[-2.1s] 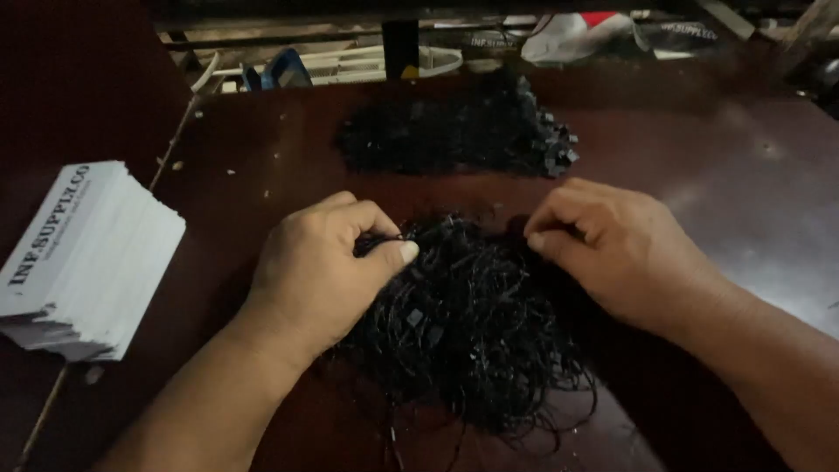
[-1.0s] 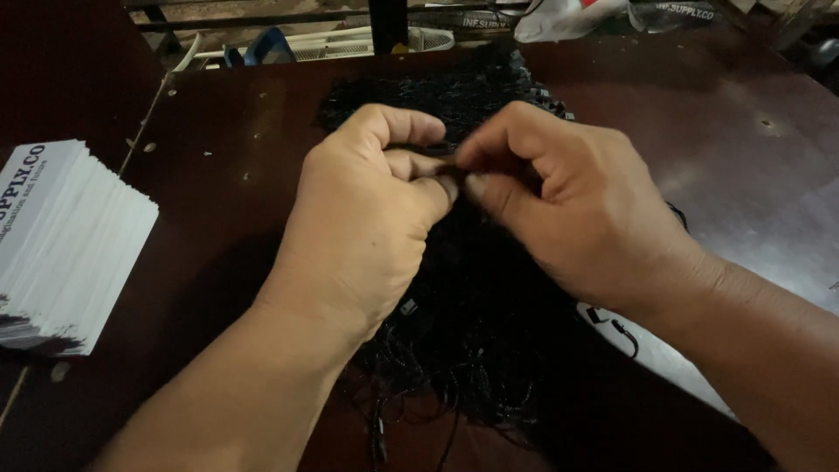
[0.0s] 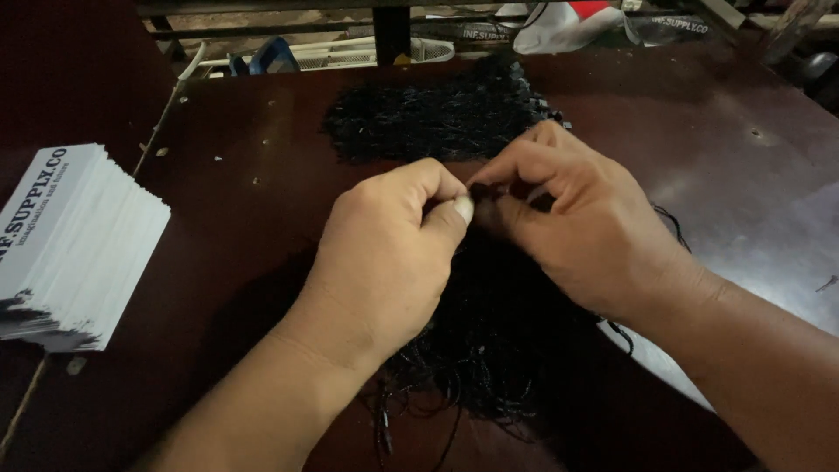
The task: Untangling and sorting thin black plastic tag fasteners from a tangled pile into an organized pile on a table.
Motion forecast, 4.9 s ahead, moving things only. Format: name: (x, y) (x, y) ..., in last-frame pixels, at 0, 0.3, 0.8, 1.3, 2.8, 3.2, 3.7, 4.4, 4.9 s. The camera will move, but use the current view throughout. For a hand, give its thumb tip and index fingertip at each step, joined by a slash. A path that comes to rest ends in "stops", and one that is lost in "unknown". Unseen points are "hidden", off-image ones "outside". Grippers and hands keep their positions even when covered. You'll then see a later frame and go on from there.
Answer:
tangled pile of black tag fasteners: (472, 315) (475, 316) (472, 315) (468, 310) (472, 316) (474, 317) (473, 321) (447, 309) (447, 309)
thin black tag fastener: (477, 191) (481, 193) (478, 205) (474, 209) (477, 180) (498, 187) (528, 179) (539, 134) (471, 138)
left hand: (464, 205)/(470, 234) (462, 199)/(461, 235) (426, 220)/(437, 216) (408, 203)/(419, 209) (459, 168)/(470, 210) (494, 178)/(460, 249) (491, 227)/(465, 267) (418, 164)/(426, 196) (467, 100)/(481, 124)
right hand: (473, 204)/(470, 198) (495, 196)/(486, 211) (517, 210)/(513, 201) (532, 214)/(534, 215) (517, 194)/(496, 173) (486, 200)/(490, 200) (580, 117)/(569, 135) (646, 104)/(662, 103) (444, 168)/(456, 192)

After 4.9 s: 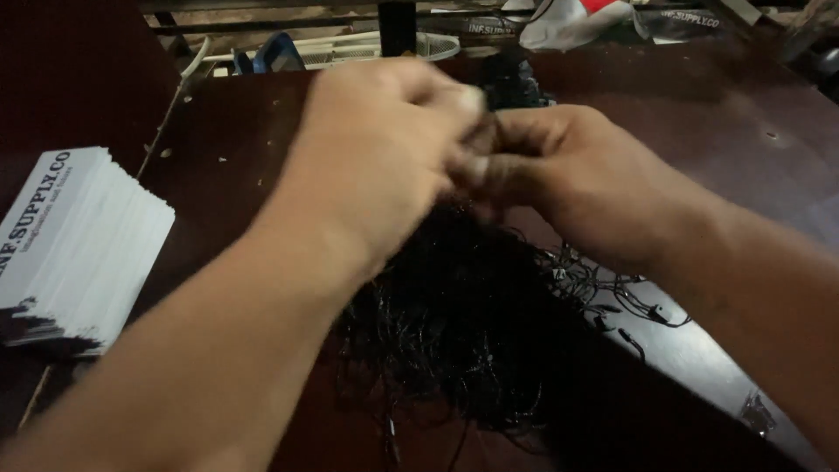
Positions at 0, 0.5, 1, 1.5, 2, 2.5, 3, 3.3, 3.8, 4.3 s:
tangled pile of black tag fasteners: (452, 315) (452, 315) (452, 315) (452, 315) (452, 315) (406, 311) (396, 304) (458, 298) (454, 299) (479, 323)
thin black tag fastener: (482, 138) (458, 141) (459, 122) (451, 105) hidden hidden hidden hidden hidden hidden
left hand: (479, 99)/(493, 124) (354, 121)/(371, 140) (346, 116)/(342, 155) (343, 111)/(350, 118) (283, 136)/(265, 103) (294, 252)/(297, 229) (305, 250)/(304, 222) (364, 240)/(359, 216) (365, 213)/(361, 192) (497, 214)/(510, 225)
right hand: (454, 169)/(465, 193) (564, 164)/(540, 175) (577, 117)/(564, 123) (551, 94)/(552, 96) (605, 101)/(604, 101) (467, 209)/(458, 185) (456, 274)/(459, 251) (547, 206)/(548, 212) (524, 208)/(522, 203) (557, 175)/(541, 172)

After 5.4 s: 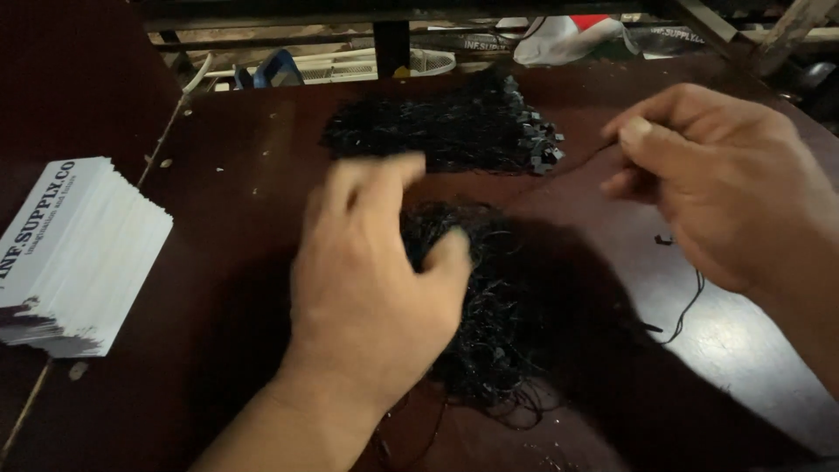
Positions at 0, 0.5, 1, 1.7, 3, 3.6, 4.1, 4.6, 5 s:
tangled pile of black tag fasteners: (459, 308) (459, 308) (459, 308) (459, 308) (459, 308) (435, 300) (448, 299) (431, 298) (440, 301)
thin black tag fastener: (566, 173) (587, 113) (555, 170) (532, 158) (442, 119) hidden hidden hidden hidden
left hand: (448, 239)/(419, 163) (512, 171)/(511, 208) (542, 156)/(548, 183) (439, 190)/(443, 211) (318, 125)/(314, 136) (401, 245)/(385, 232) (384, 239)/(386, 232) (383, 231)/(382, 232) (386, 229)/(383, 230)
right hand: (622, 119)/(611, 133) (660, 59)/(654, 52) (558, 206)/(519, 136) (628, 117)/(594, 123) (560, 105)/(559, 93) (521, 252)/(505, 233) (550, 211)/(526, 200) (572, 204)/(543, 197) (573, 201)/(562, 200)

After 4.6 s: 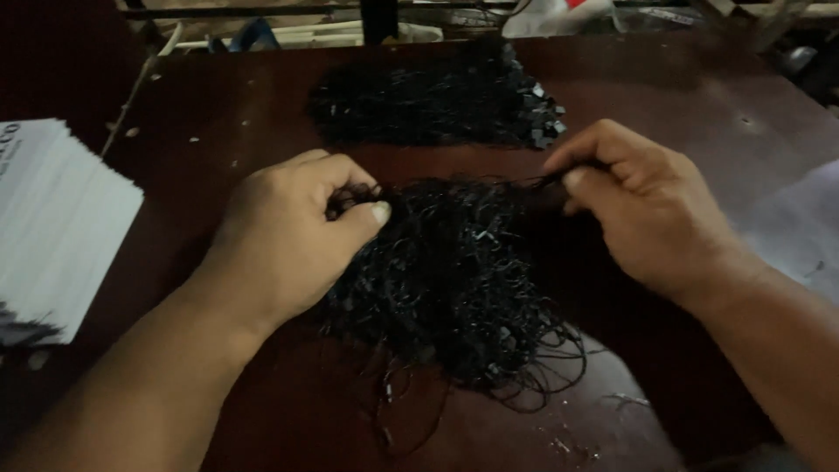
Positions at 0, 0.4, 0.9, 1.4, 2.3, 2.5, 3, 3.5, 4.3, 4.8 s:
tangled pile of black tag fasteners: (435, 278) (442, 280) (442, 284) (447, 283) (452, 291) (458, 288) (452, 294) stops
thin black tag fastener: (531, 181) (543, 177) (519, 204) (515, 174) (464, 158) (464, 161) (453, 177) (513, 145) (541, 137) (532, 150)
left hand: (379, 207)/(377, 208) (382, 204)/(378, 207) (380, 206)/(375, 215) (388, 179)/(382, 187) (436, 158)/(449, 158) (415, 163)/(427, 168) (368, 191)/(382, 168) (500, 112)/(428, 14) (405, 220)/(408, 236) (528, 170)/(481, 84)
right hand: (578, 179)/(548, 172) (579, 175)/(568, 175) (541, 215)/(544, 219) (606, 173)/(575, 171) (487, 164)/(465, 163) (513, 138)/(501, 170) (551, 173)/(530, 143) (496, 171)/(507, 151) (675, 64)/(664, 69) (548, 162)/(532, 153)

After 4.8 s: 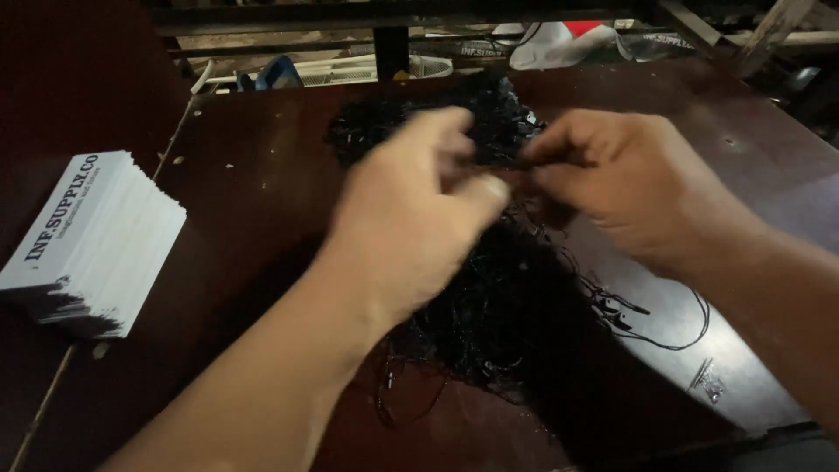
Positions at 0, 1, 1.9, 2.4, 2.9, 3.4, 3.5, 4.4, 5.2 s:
tangled pile of black tag fasteners: (459, 299) (459, 299) (436, 285) (438, 288) (437, 289) (441, 282) (440, 283) (438, 281) (460, 294)
thin black tag fastener: (511, 168) (448, 131) hidden hidden hidden hidden hidden hidden hidden
thin black tag fastener: hidden hidden hidden (526, 198) (536, 192) (531, 192) (530, 192) (530, 194) (495, 151)
left hand: (504, 184)/(467, 113) (342, 143)/(346, 157) (398, 233)/(382, 226) (377, 225)/(366, 242) (378, 221)/(371, 238) (377, 221)/(373, 236) (377, 222)/(373, 235) (375, 190)/(371, 186) (462, 171)/(462, 213)
right hand: (527, 178)/(514, 171) (544, 108)/(547, 120) (517, 235)/(503, 210) (556, 189)/(552, 195) (572, 182)/(559, 182) (564, 190)/(557, 185) (558, 192)/(558, 196) (560, 191)/(552, 187) (545, 132)/(552, 135)

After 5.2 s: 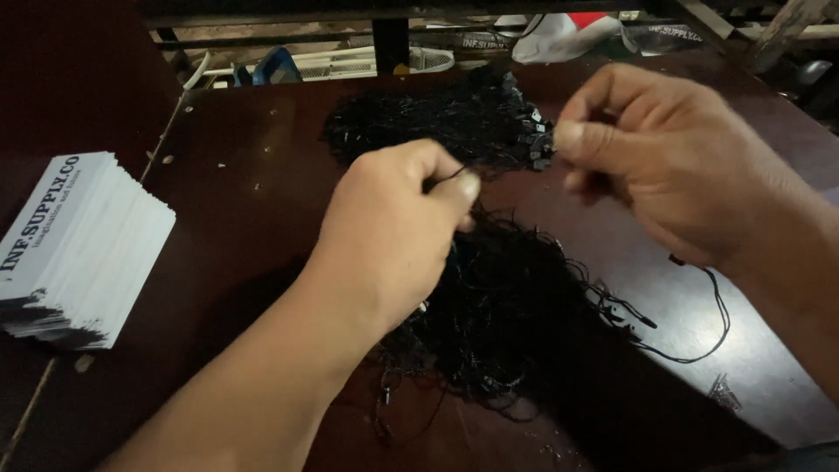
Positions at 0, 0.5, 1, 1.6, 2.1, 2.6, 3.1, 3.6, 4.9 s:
tangled pile of black tag fasteners: (465, 308) (468, 314) (444, 309) (428, 306) (428, 306) (428, 306) (428, 306) (427, 294) (430, 299)
thin black tag fastener: (505, 155) (563, 132) (576, 128) (546, 121) (452, 140) (443, 131) hidden hidden hidden
left hand: (469, 176)/(468, 221) (536, 180)/(537, 210) (428, 235)/(434, 203) (468, 153)/(474, 171) (343, 151)/(342, 174) (346, 136)/(344, 154) (378, 195)/(373, 213) (377, 213)/(363, 231) (371, 207)/(361, 232)
right hand: (557, 134)/(566, 138) (588, 85)/(590, 90) (717, 36)/(738, 31) (622, 80)/(627, 89) (561, 119)/(558, 126) (539, 121)/(539, 129) (543, 167)/(535, 162) (506, 242)/(507, 238) (538, 206)/(543, 213)

